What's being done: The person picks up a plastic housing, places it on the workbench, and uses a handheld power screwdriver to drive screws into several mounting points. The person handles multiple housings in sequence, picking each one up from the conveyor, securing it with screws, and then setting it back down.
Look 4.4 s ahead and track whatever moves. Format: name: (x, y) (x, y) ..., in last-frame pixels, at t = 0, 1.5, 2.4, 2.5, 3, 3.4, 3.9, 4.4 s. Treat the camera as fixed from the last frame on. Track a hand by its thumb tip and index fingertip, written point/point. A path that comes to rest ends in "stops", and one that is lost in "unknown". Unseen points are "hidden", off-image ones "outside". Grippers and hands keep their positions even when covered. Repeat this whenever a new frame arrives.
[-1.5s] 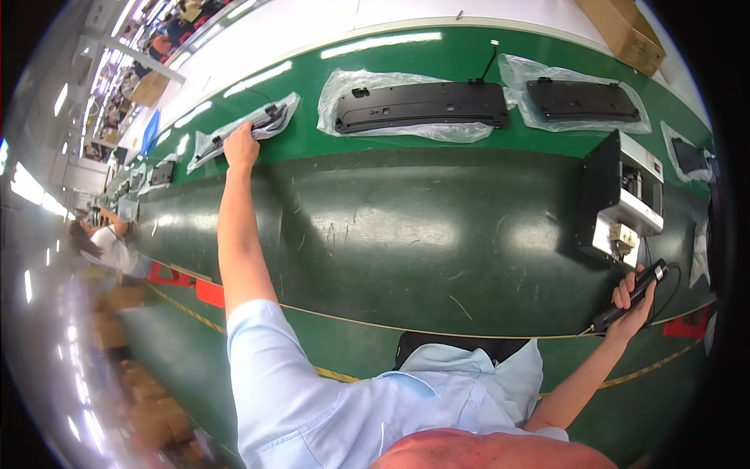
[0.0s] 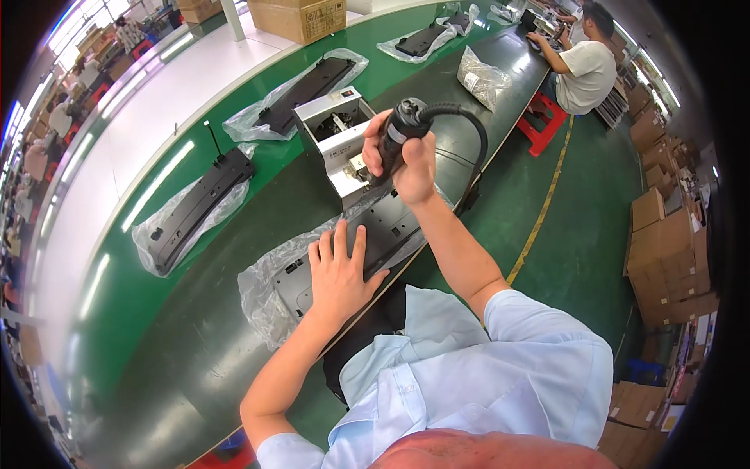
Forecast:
black corded power screwdriver: (396, 138) (399, 154) (419, 182) (417, 182) (408, 146) (413, 145) (407, 139) (450, 183)
black plastic housing on clear bag: (354, 250) (352, 256) (352, 257) (352, 258) (339, 270) (341, 269) (339, 275) (341, 269)
left hand: (381, 274)/(361, 229) (381, 275)/(360, 232) (376, 275)/(358, 231) (376, 276)/(358, 231) (369, 286)/(339, 242) (375, 279)/(345, 240) (392, 294)/(382, 260) (377, 284)/(357, 239)
right hand: (416, 143)/(371, 133) (417, 162)/(375, 150) (440, 181)/(398, 182) (438, 181)/(397, 181) (423, 137)/(385, 137) (419, 130)/(393, 139) (423, 133)/(377, 127) (477, 181)/(423, 170)

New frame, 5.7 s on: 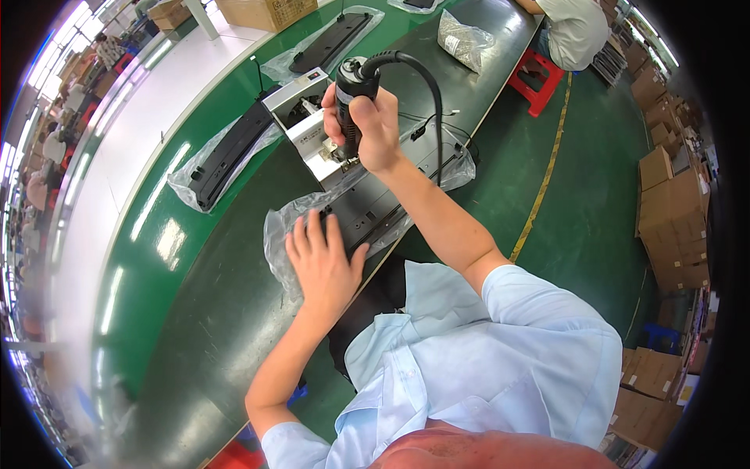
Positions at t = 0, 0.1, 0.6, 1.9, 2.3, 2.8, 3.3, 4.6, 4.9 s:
black corded power screwdriver: (352, 106) (356, 114) (337, 144) (365, 166) (352, 132) (287, 193) (343, 105) (433, 165) (494, 170)
black plastic housing on clear bag: (381, 196) (378, 198) (375, 202) (377, 206) (376, 207) (371, 203) (374, 208) (369, 211) (387, 201)
left hand: (362, 249)/(335, 218) (352, 257)/(319, 227) (350, 258)/(319, 228) (352, 259)/(320, 228) (355, 260)/(321, 241) (356, 259)/(321, 240) (359, 262)/(320, 233) (355, 263)/(318, 234) (375, 251)/(338, 205)
right hand: (355, 100)/(329, 106) (363, 108)/(333, 115) (341, 131)/(324, 145) (386, 174)/(344, 163) (364, 121)/(327, 127) (283, 190)/(276, 199) (356, 91)/(324, 98) (474, 140)/(409, 151) (486, 146)/(477, 142)

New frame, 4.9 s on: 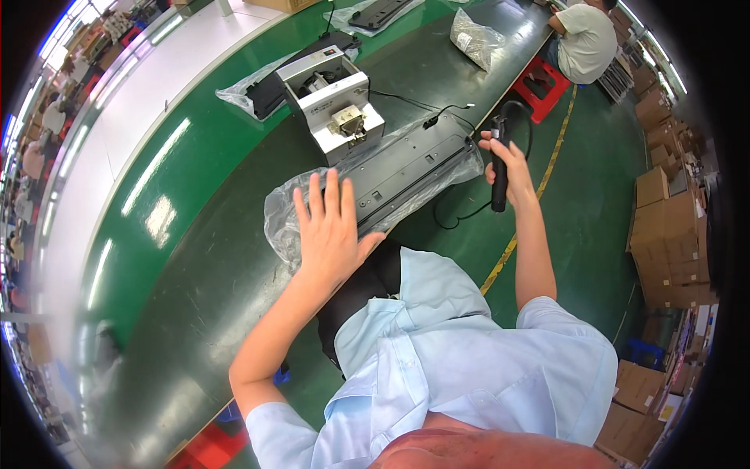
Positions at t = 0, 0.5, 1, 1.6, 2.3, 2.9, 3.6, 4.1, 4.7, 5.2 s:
black corded power screwdriver: (499, 164) (478, 185) (415, 145) (422, 143) (428, 144) (421, 143) (424, 144) (430, 146) (424, 147) (484, 146)
black plastic housing on clear bag: (395, 179) (387, 204) (194, 172) (161, 166) stops
black plastic housing on clear bag: hidden hidden (102, 333) (102, 333) (102, 333) (102, 333) (102, 333) (115, 253) (137, 195) (346, 203)
left hand: (376, 231)/(344, 181) (342, 283)/(324, 235) (191, 229)/(167, 201) (339, 301)/(296, 304) (310, 401)/(240, 394) (153, 269)/(150, 272) (131, 305)/(129, 311) (164, 218)/(141, 200) (193, 257)/(152, 226) (366, 239)/(347, 192)
right hand: (494, 140)/(484, 136) (486, 165)/(453, 161) (413, 121)/(390, 122) (416, 121)/(395, 124) (423, 121)/(401, 123) (422, 120)/(401, 122) (420, 120)/(400, 123) (424, 121)/(404, 123) (424, 124)/(400, 125) (520, 143)/(462, 110)

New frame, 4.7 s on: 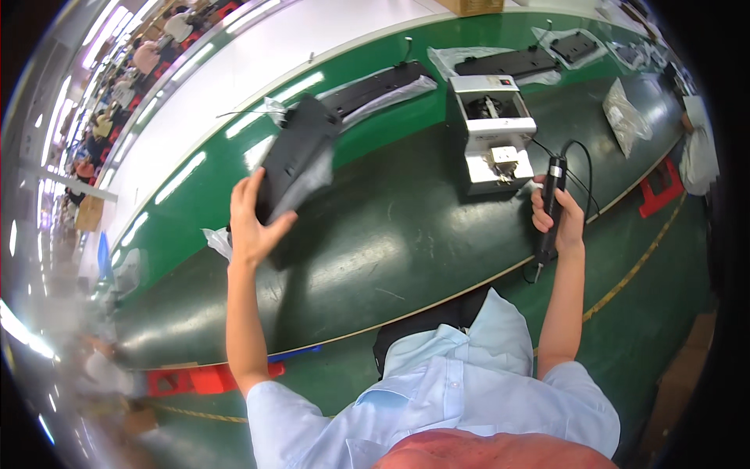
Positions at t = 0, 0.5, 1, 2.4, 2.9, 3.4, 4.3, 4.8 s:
black corded power screwdriver: (551, 209) (608, 243) (545, 134) (546, 163) (566, 191) (541, 195) (576, 153) (568, 153)
black plastic housing on clear bag: (293, 158) (481, 243) (480, 241) (472, 240) (480, 241) (479, 243) (494, 237) (489, 237)
left hand: (296, 217)/(265, 171) (467, 272)/(471, 221) (479, 270)/(475, 221) (480, 269)/(474, 221) (472, 263)/(467, 216) stops
right hand: (560, 187)/(538, 177) (636, 256)/(604, 199) (565, 142)/(529, 114) (561, 174)/(523, 144) (584, 199)/(545, 168) (552, 204)/(519, 185) (585, 142)/(562, 132) (574, 142)/(551, 136)

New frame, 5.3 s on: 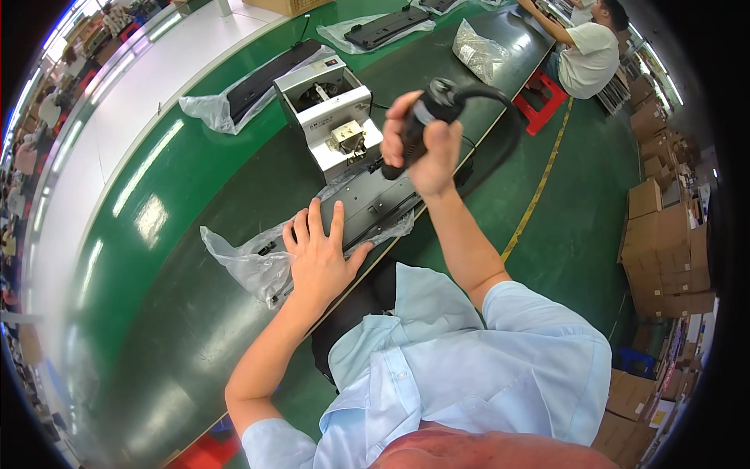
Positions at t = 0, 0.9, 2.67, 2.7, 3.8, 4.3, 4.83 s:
black corded power screwdriver: (418, 125) (482, 144) (381, 106) (384, 106) (373, 178) (381, 99) (299, 169)
black plastic housing on clear bag: (342, 219) (361, 216) (387, 198) (386, 197) (383, 204) (380, 205) (375, 202)
left hand: (364, 247)/(339, 205) (363, 252)/(343, 204) (345, 261)/(317, 221) stops
right hand: (444, 127)/(394, 113) (509, 146)/(457, 127) (374, 96)/(357, 98) (383, 99)/(361, 102) (384, 193)/(351, 180) (392, 83)/(358, 87) (294, 160)/(280, 166)

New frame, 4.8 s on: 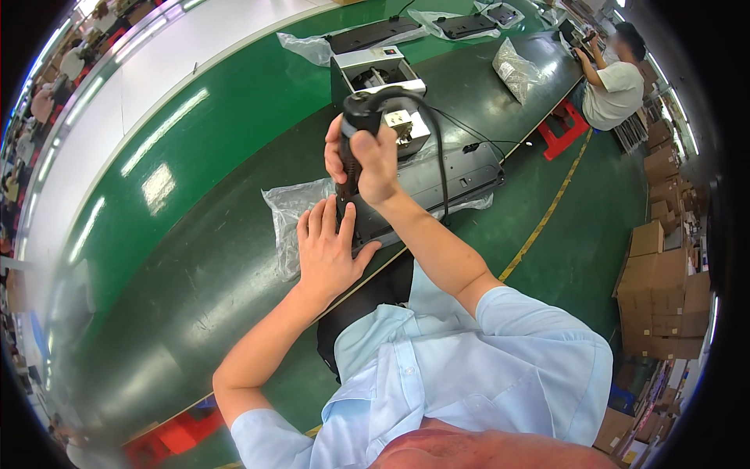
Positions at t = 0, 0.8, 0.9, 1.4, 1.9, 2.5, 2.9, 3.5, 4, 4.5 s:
black corded power screwdriver: (355, 143) (438, 94) (443, 106) (388, 201) (445, 194) (480, 159) (477, 162) (472, 160) (475, 155) (476, 152)
black plastic housing on clear bag: (415, 191) (416, 195) (415, 198) (417, 199) (410, 198) (333, 228) (294, 224) (209, 132) (182, 129) (182, 129)
left hand: (374, 245)/(350, 205) (368, 243)/(350, 205) (369, 247)/(350, 204) (369, 247)/(351, 205) (361, 250)/(342, 209) (334, 278)/(308, 219) (300, 251)/(291, 198) (240, 147)/(231, 132) (272, 452)/(244, 446) unknown
right hand: (355, 133)/(333, 139) (462, 82)/(421, 75) (469, 97)/(424, 88) (416, 219)/(364, 194) (499, 207)/(418, 178) (489, 133)/(470, 133) (482, 140)/(466, 133) (471, 135)/(460, 132) (474, 127)/(458, 125) (476, 127)/(459, 125)

